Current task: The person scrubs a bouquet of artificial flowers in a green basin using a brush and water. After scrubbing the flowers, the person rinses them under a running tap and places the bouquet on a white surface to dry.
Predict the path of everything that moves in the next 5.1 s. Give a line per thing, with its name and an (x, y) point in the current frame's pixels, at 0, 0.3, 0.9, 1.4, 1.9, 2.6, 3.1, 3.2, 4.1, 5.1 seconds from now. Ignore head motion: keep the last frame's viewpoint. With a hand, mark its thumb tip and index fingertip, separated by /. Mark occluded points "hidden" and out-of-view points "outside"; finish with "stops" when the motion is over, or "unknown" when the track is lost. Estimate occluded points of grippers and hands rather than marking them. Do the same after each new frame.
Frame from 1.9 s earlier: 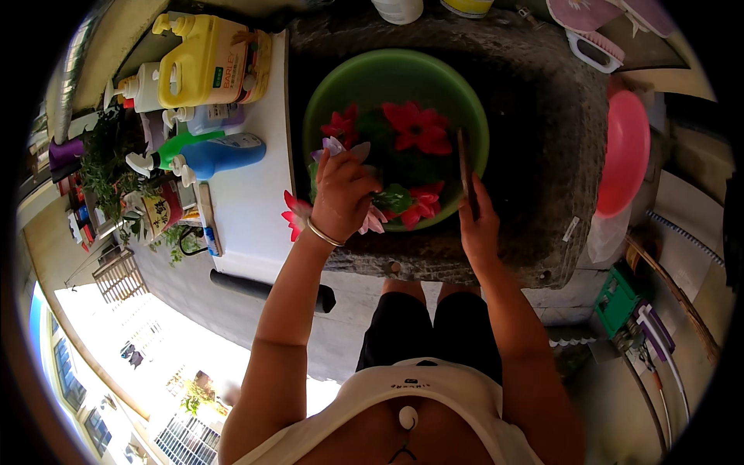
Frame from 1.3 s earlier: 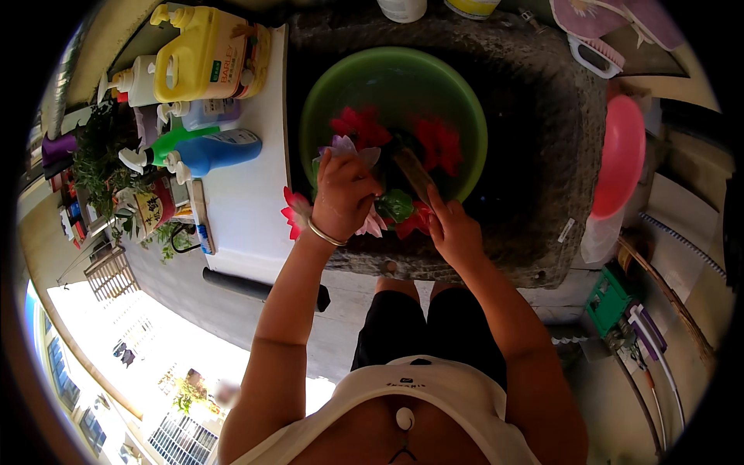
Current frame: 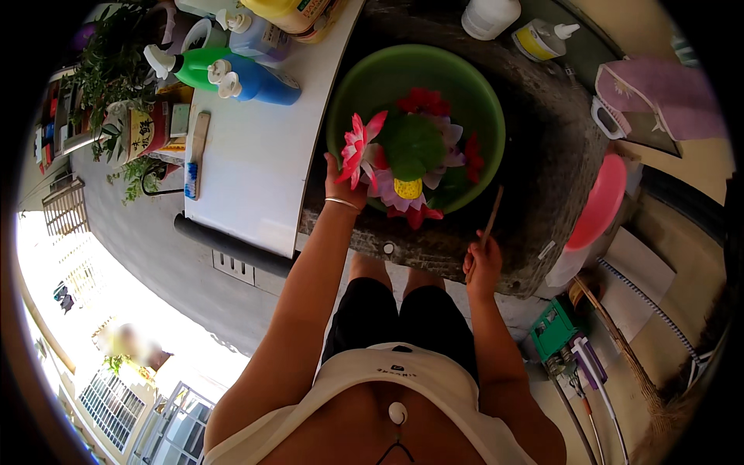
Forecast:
artificial lotus bouquet in black pot: (407, 157) (411, 155) (434, 144) (453, 129) (447, 97) (441, 102) (473, 110) (486, 113) (461, 100) (456, 109)
wooden brush with black bristles: (492, 217) (495, 223) (499, 220) (500, 220) (504, 222) (505, 226) (437, 247) (399, 267) (227, 217) (239, 249)
left hand: (330, 145)/(361, 132) (354, 123)/(381, 115) (384, 123)/(400, 121) (412, 115)/(423, 116) (422, 109)/(427, 111) (406, 128)/(405, 123) (410, 156)/(385, 143) (411, 158)/(384, 142) (378, 142)/(379, 128) (391, 174)/(378, 169)
right hand: (476, 242)/(479, 230) (479, 245)/(495, 234) (479, 240)/(496, 235) (481, 240)/(493, 236) (479, 241)/(492, 237) (480, 237)/(498, 230) (445, 252)/(459, 234) (414, 258)/(423, 236) (279, 220)/(267, 196) (462, 184)/(465, 149)

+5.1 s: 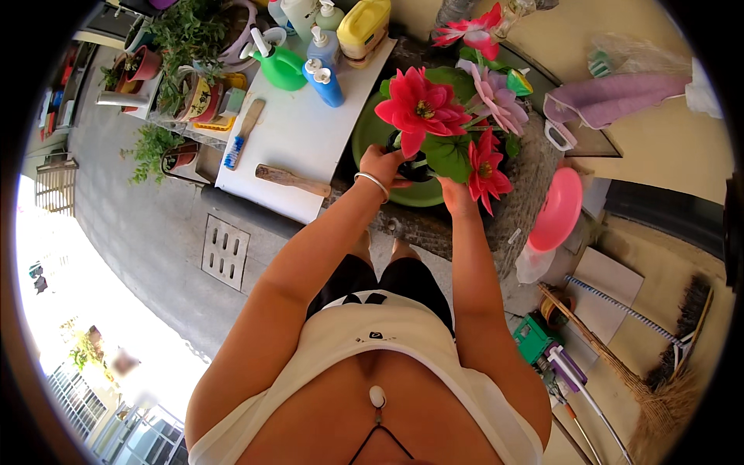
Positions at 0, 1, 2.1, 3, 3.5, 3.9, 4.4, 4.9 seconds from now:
artificial lotus bouquet in black pot: (448, 122) (511, 144) (504, 136) (419, 117) (422, 119) (414, 124) (435, 137) (440, 156)
left hand: (409, 152)/(397, 153) (470, 171)/(472, 89) (500, 30)/(538, 13) (518, 36)/(494, 16) (529, 42)/(505, 21) (525, 46)/(505, 23) (523, 49)/(503, 24) (521, 50)/(502, 23)
right hand: (451, 165)/(452, 146) (480, 133)/(464, 112) (477, 131)/(452, 112) (420, 139)/(430, 134) (414, 138)/(412, 142) (406, 141)/(404, 147) (429, 166)/(426, 167) (437, 192)/(436, 189)

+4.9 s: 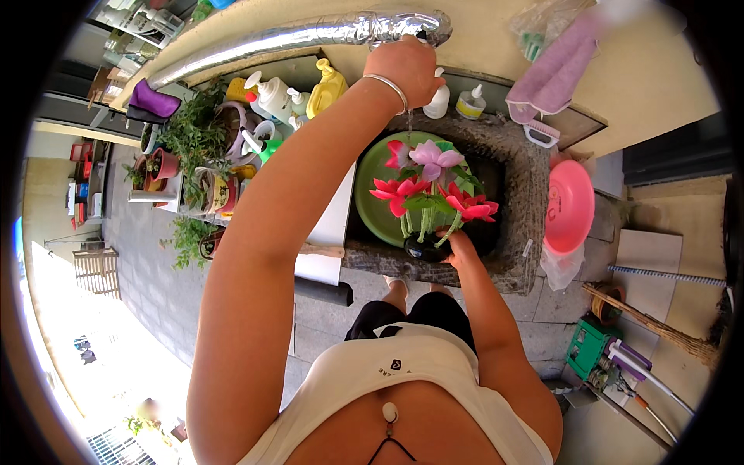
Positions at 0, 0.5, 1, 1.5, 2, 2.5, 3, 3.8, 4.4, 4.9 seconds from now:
artificial lotus bouquet in black pot: (432, 195) (419, 164) (422, 160) (433, 157) (412, 150) (395, 146) (399, 179) (430, 203) (394, 175) (398, 157)
right hand: (438, 229)/(438, 226) (416, 185)/(408, 193) (416, 176)/(397, 184) (420, 167)/(401, 165) (396, 157)/(375, 159) (381, 155)/(367, 162) (406, 208)/(418, 198) (445, 218)/(450, 208) (406, 180)/(413, 171) (399, 161)/(409, 153)

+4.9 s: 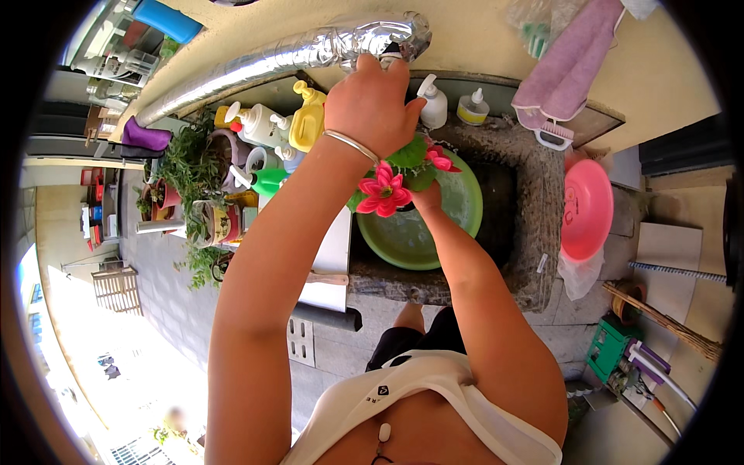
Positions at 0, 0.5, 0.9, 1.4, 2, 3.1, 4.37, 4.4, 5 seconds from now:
artificial lotus bouquet in black pot: (398, 174) (390, 174) (385, 178) (425, 196) (449, 161) (441, 182) (448, 214) (447, 213) (460, 219)
left hand: (418, 104)/(394, 80) (417, 99)/(394, 77) (416, 97)/(394, 76) (417, 100)/(398, 72) (418, 102)/(398, 77) (425, 111)/(399, 76) (381, 111)/(412, 43) (382, 107)/(415, 40) (387, 199)/(367, 166)
right hand: (399, 179)/(410, 169) (392, 178)/(397, 168) (393, 179)/(400, 168) (431, 212)/(439, 199) (438, 191)/(450, 183) (458, 181)/(440, 158) (452, 224)/(415, 219) (451, 224)/(415, 220) (440, 230)/(422, 226)

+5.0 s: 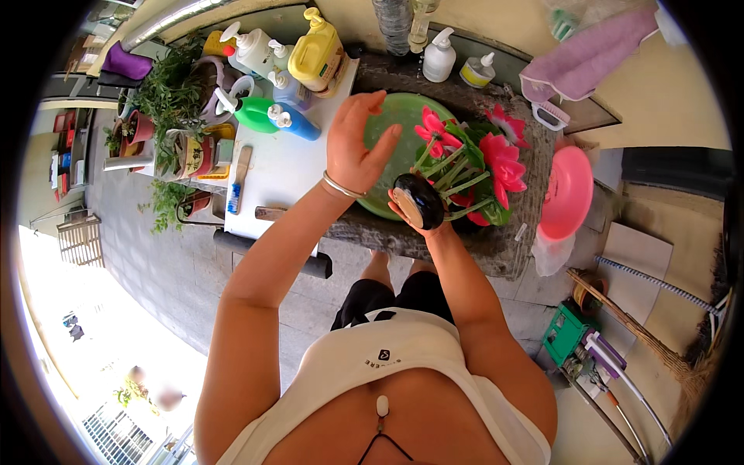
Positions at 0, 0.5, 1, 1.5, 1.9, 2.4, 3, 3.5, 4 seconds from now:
artificial lotus bouquet in black pot: (459, 169) (475, 171) (398, 191) (268, 186) (266, 177) (264, 180) (245, 165) (245, 172) (256, 179)
left hand: (399, 128)/(386, 91) (426, 198)/(396, 146) (363, 201)/(352, 176) (264, 191)/(262, 181) (267, 180)/(262, 174) (224, 226)/(225, 220) (260, 202)/(242, 189) (270, 202)/(245, 184) (324, 224)/(317, 207)
right hand: (433, 178)/(415, 172) (440, 170)/(434, 152) (410, 178)/(404, 170) (303, 184)/(298, 175) (304, 182)/(298, 171) (353, 178)/(346, 170) (241, 186)/(245, 169) (258, 172)/(261, 167) (412, 14)/outside

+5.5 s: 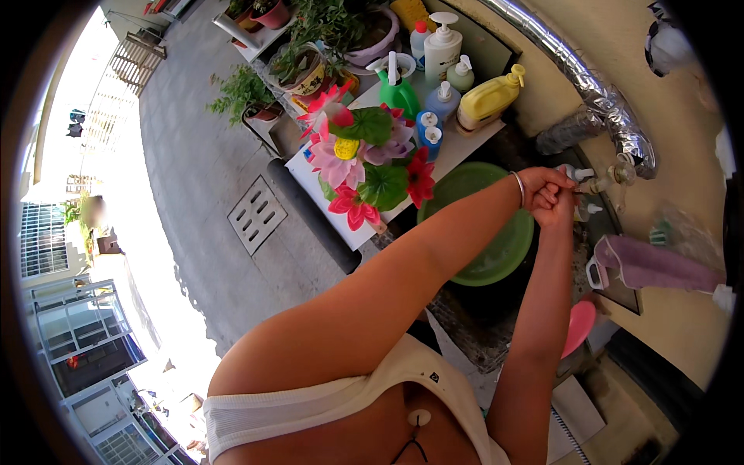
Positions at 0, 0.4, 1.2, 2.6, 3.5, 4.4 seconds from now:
wooden brush with black bristles: (381, 236) (381, 236) (381, 236) hidden (429, 241) hidden
left hand: (568, 177)/(568, 189) (567, 169)/(573, 183) (544, 191)/(551, 171) (348, 190)/(356, 187) (310, 207)/(315, 205) (325, 197)/(329, 197)
right hand: (565, 169)/(553, 180) (561, 174)/(548, 172) (554, 170)/(541, 172) (573, 195)/(572, 176) (456, 271)/(458, 258) unknown

